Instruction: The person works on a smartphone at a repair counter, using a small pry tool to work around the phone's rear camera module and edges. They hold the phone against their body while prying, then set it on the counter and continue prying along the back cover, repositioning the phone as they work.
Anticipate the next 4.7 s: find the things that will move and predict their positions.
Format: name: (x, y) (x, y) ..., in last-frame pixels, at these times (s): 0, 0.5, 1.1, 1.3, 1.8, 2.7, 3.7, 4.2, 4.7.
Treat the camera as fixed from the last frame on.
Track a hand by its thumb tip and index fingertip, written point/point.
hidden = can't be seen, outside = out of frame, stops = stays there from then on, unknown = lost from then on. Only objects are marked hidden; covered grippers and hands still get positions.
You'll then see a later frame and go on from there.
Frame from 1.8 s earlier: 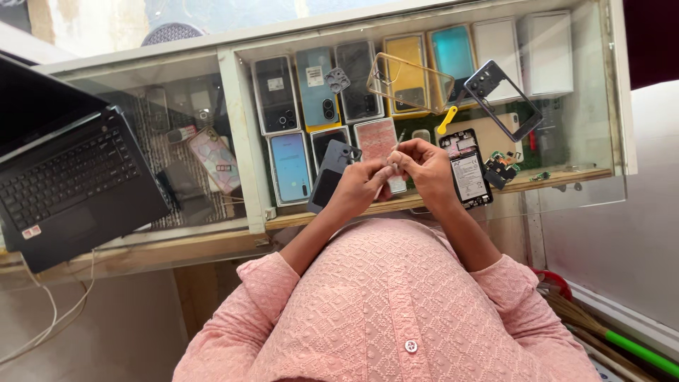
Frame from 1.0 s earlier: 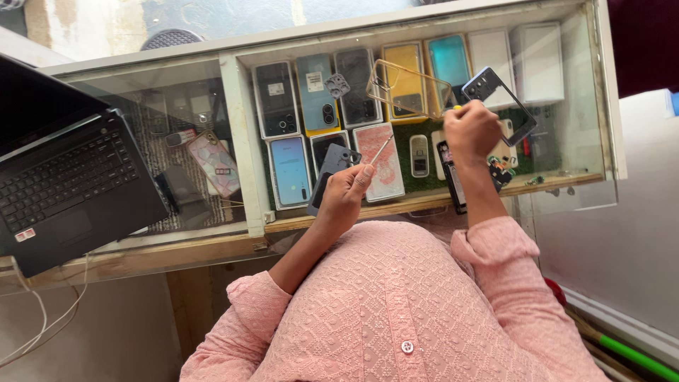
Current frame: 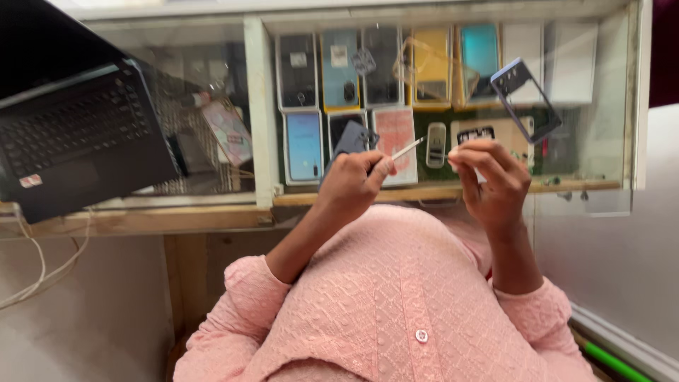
yellow-handled blade tool: (457, 161) (447, 166) (437, 170) (456, 165) (477, 144) (431, 158) (438, 154) stops
thin white stick: (404, 151) (408, 159) (407, 165) (407, 161) (401, 159) (438, 147) (400, 161) (386, 165) (382, 166)
gray phone back cover: (348, 152) (348, 152) (348, 152) (348, 152) (348, 152) (348, 152) (353, 168) (358, 181) (359, 179)
left hand: (388, 162)/(390, 175) (392, 168)/(396, 179) (400, 171)/(401, 177) (395, 170)/(391, 182) (386, 171)/(388, 182) (380, 164)/(373, 158) (372, 161)/(368, 150) (370, 168)/(374, 170) (370, 165)/(373, 166)
right hand: (452, 156)/(456, 156) (427, 165)/(425, 166) (421, 171)/(417, 166) (425, 154)/(424, 152) (461, 137)/(461, 134) (445, 142)/(424, 141) (396, 164)/(395, 156) (393, 169)/(386, 161) (399, 174)/(384, 165)

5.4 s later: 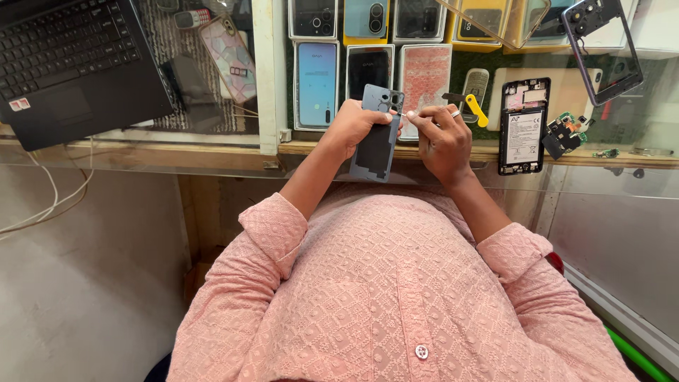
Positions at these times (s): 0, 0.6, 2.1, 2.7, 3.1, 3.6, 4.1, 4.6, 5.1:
thin white stick: (405, 115) (404, 116) (403, 116) (405, 114) (405, 115) (408, 115) (408, 111) (416, 106) (417, 106)
gray phone back cover: (377, 134) (378, 135) (379, 133) (379, 132) (380, 131) (381, 132) (381, 131) (391, 123) (395, 122)
left hand: (390, 115)/(397, 113) (393, 113)/(399, 110) (394, 113)/(400, 107) (394, 110)/(400, 108) (397, 109)/(404, 104) (396, 110)/(403, 105) (398, 108)/(405, 104) (407, 100)/(386, 87) (415, 129)/(403, 85)
right hand: (419, 120)/(409, 112) (421, 125)/(405, 114) (416, 125)/(401, 116) (417, 121)/(404, 112) (418, 126)/(405, 116) (418, 119)/(406, 113) (419, 118)/(407, 109) (424, 111)/(420, 103) (428, 116)/(418, 107)

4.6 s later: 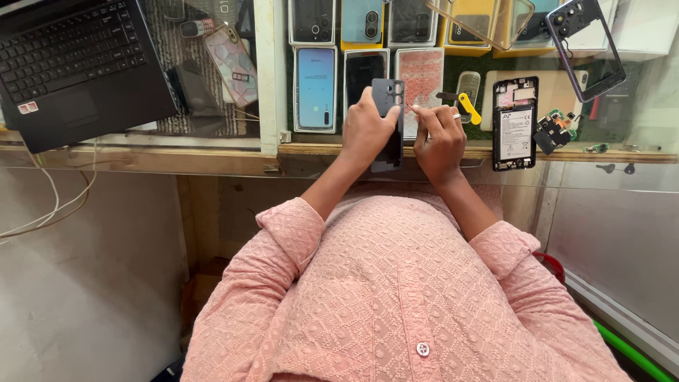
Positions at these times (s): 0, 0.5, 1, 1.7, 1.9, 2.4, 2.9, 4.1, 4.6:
left hand: (403, 102)/(382, 91) (411, 130)/(398, 88) stops

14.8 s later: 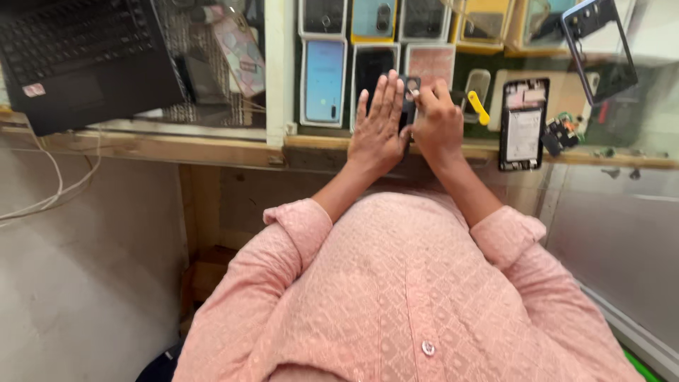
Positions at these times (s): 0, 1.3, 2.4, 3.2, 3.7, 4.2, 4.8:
right hand: (418, 95)/(418, 95) (418, 92)/(416, 92) (416, 97)/(416, 90) (420, 91)/(412, 84) (419, 91)/(409, 87) (418, 93)/(418, 82) (419, 90)/(419, 84)

